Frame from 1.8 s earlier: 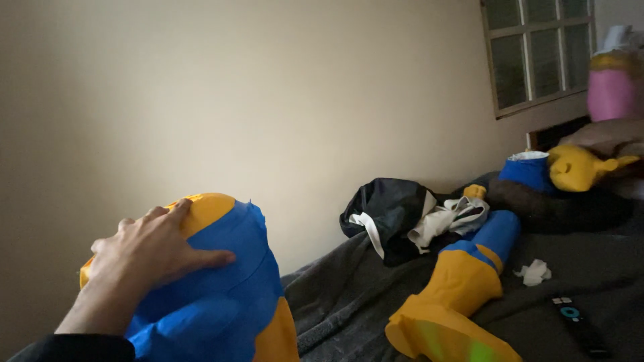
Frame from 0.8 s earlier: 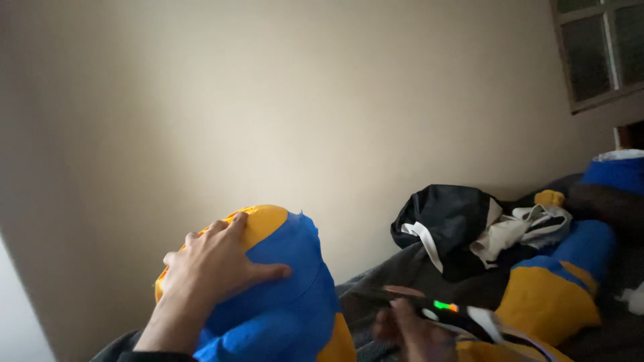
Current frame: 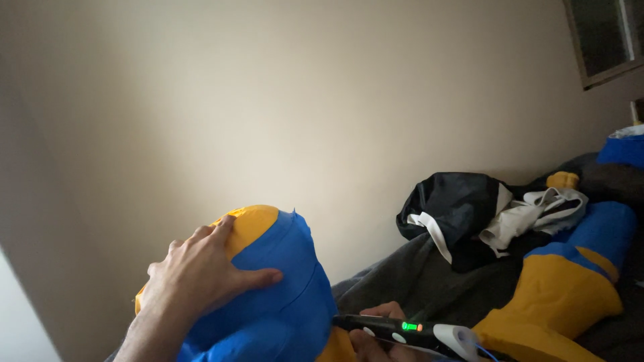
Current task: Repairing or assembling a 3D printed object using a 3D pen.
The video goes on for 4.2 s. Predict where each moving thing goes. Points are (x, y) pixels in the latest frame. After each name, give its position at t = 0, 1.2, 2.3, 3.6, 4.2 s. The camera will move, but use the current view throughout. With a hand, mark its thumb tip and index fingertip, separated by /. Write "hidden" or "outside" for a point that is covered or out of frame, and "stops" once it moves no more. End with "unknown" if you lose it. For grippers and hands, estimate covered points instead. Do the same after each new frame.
black and white 3D pen: (411, 334) (427, 329) (426, 349) (433, 332) (427, 324)
blue and yellow 3D printed torso: (260, 312) (284, 309) (290, 305) stops
left hand: (281, 282)/(228, 223) (298, 266)/(248, 211) (304, 263)/(254, 207) stops
right hand: (358, 327)/(367, 320) (367, 326)/(370, 319) (367, 341)/(374, 329) (375, 325)/(382, 318) (372, 319)/(379, 310)

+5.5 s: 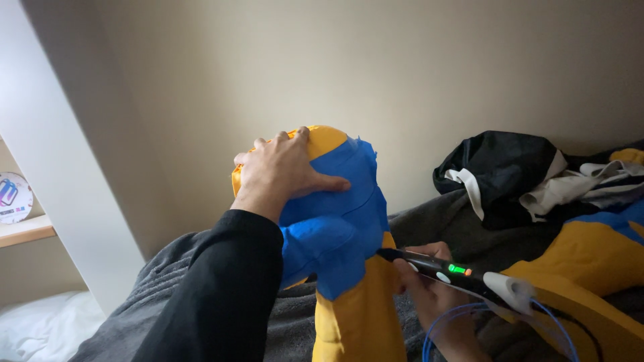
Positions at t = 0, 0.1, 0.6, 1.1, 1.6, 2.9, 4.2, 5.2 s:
black and white 3D pen: (453, 276) (453, 276) (442, 276) (448, 286) (451, 296) (450, 295) (451, 322) (428, 336)
right hand: (399, 261)/(406, 257) (397, 262)/(405, 258) (393, 268)/(399, 264) (393, 275)/(400, 273) (396, 288)/(402, 282) (395, 284)/(401, 277) (388, 304)/(398, 293) (375, 313)/(387, 303)

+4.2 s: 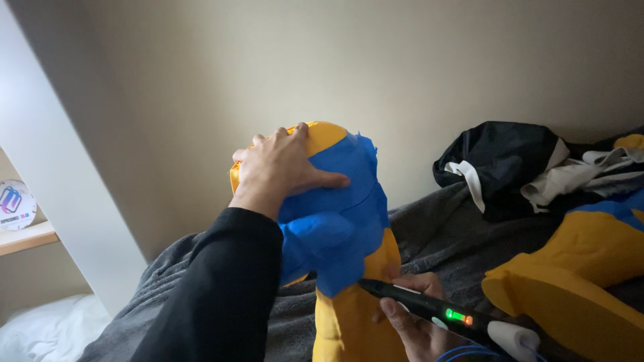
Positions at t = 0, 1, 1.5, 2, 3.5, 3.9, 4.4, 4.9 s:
black and white 3D pen: (449, 317) (426, 331) (411, 335) (422, 333) (411, 333) (426, 328) (411, 334) (417, 332)
right hand: (386, 300)/(395, 288) (373, 309)/(384, 300) (362, 309)/(377, 300) (376, 306)/(391, 301) (372, 309)/(389, 303) (386, 307)/(404, 296) (376, 308)/(391, 301) (379, 307)/(396, 301)

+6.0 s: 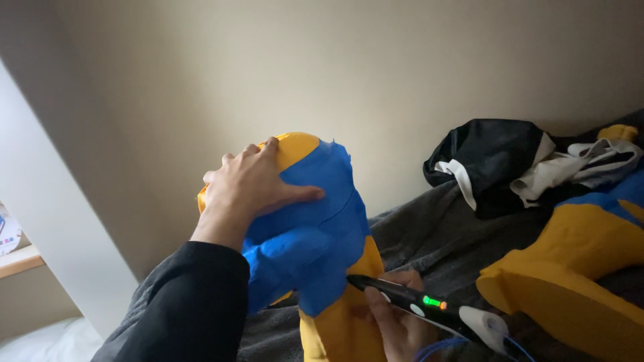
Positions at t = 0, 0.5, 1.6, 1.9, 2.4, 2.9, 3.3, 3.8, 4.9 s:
black and white 3D pen: (427, 307) (421, 304) (435, 279) (434, 266) (431, 255) (440, 268) (437, 272) (428, 278) (437, 295)
right hand: (373, 292)/(380, 286) (366, 285)/(377, 278) (382, 257)/(392, 255) (384, 252)/(393, 250) (384, 246)/(392, 245) (385, 256)/(391, 256) (383, 261)/(388, 259) (371, 269)/(382, 270) (379, 294)/(388, 290)

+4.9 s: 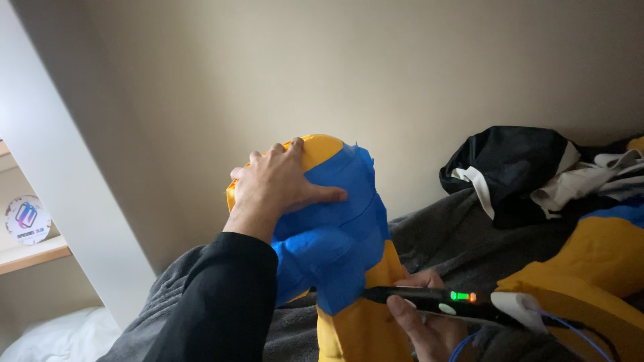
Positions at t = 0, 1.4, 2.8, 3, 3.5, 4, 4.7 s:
black and white 3D pen: (454, 304) hidden (418, 279) (419, 283) (459, 263) (447, 228) (449, 233)
blue and yellow 3D printed torso: (323, 239) (323, 245) (335, 247) (334, 247) (330, 249) (337, 247) (336, 247)
left hand: (346, 203)/(297, 146) (348, 205)/(301, 153) (359, 210)/(308, 154) (358, 209)/(308, 154) (356, 210)/(306, 153) (361, 210)/(310, 155) (362, 211)/(310, 152)

